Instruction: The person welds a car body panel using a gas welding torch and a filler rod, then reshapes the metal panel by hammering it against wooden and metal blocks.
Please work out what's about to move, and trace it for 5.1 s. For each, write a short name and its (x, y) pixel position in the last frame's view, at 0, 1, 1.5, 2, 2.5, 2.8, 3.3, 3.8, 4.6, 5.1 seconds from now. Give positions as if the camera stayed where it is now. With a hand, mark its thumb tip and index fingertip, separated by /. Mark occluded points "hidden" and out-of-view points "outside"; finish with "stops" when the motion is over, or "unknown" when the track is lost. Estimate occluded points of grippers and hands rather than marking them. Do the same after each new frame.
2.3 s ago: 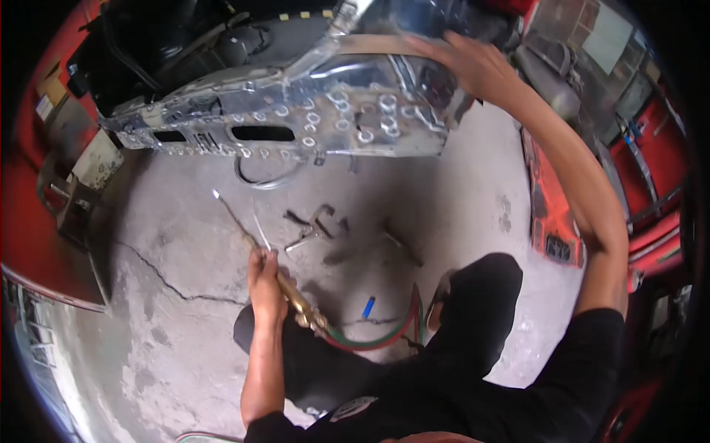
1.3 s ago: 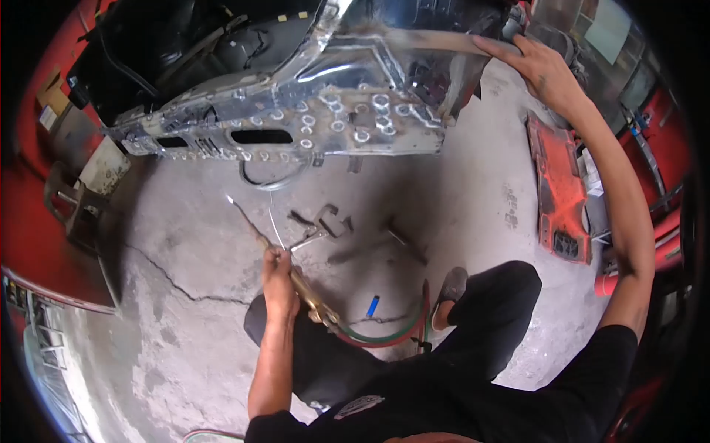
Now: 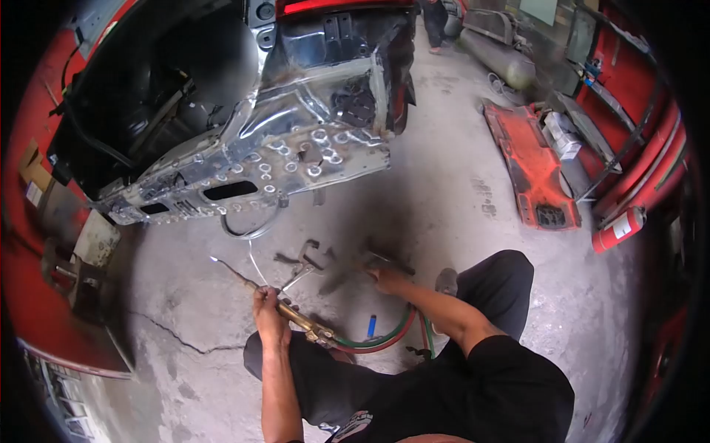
brass gas welding torch: (280, 306) (329, 272) (343, 231) (347, 201) (351, 161) (357, 151) (345, 154) stops
thin metal filler rod: (254, 261) (261, 269) (293, 277) (249, 230) (190, 155) (198, 159) (219, 150) stops
long wooden block: (347, 274) (366, 270) stops
left hand: (272, 289)/(271, 287) (275, 285)/(277, 284) (298, 297)/(298, 285) (277, 296)/(279, 292) (211, 200)/(206, 197) (212, 201)/(208, 199) (225, 190)/(222, 187) (230, 182)/(227, 180) stops
right hand: (373, 285)/(366, 272) (385, 321)/(360, 278) (414, 288)/(383, 241) (409, 271)/(386, 216) (415, 250)/(401, 197) (418, 239)/(407, 189) (400, 239)/(393, 193) (398, 237)/(392, 192) (406, 233)/(393, 196) (405, 236)/(395, 194)

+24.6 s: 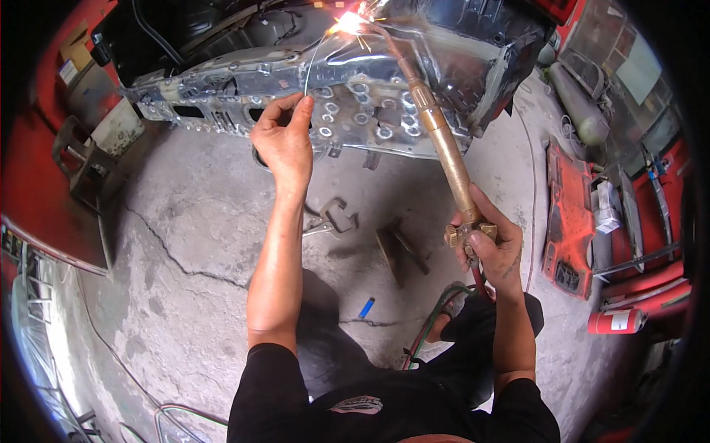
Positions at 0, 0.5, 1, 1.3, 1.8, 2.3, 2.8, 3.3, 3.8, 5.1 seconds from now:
brass gas welding torch: (433, 119) (433, 118) (433, 118) (433, 118) (432, 118) (431, 118) (430, 117) (430, 117) (428, 117) (437, 182)
thin metal filler rod: (311, 61) (314, 60) (313, 60) (312, 60) (314, 61) (314, 60) (314, 60) (315, 59) (310, 65) (320, 197)
left hand: (309, 99)/(305, 97) (313, 98)/(305, 96) (311, 99)/(305, 97) (311, 99)/(306, 98) (312, 99)/(306, 97) (312, 98)/(306, 98) (313, 98)/(307, 99) (312, 99)/(307, 98) (306, 101)/(302, 101) (325, 215)/(328, 211)
right hand: (472, 232)/(467, 190) (472, 233)/(467, 190) (473, 232)/(466, 190) (472, 231)/(466, 190) (472, 232)/(466, 189) (471, 231)/(466, 189) (472, 231)/(466, 189) (471, 232)/(463, 190) (470, 232)/(464, 185) (500, 283)/(478, 234)

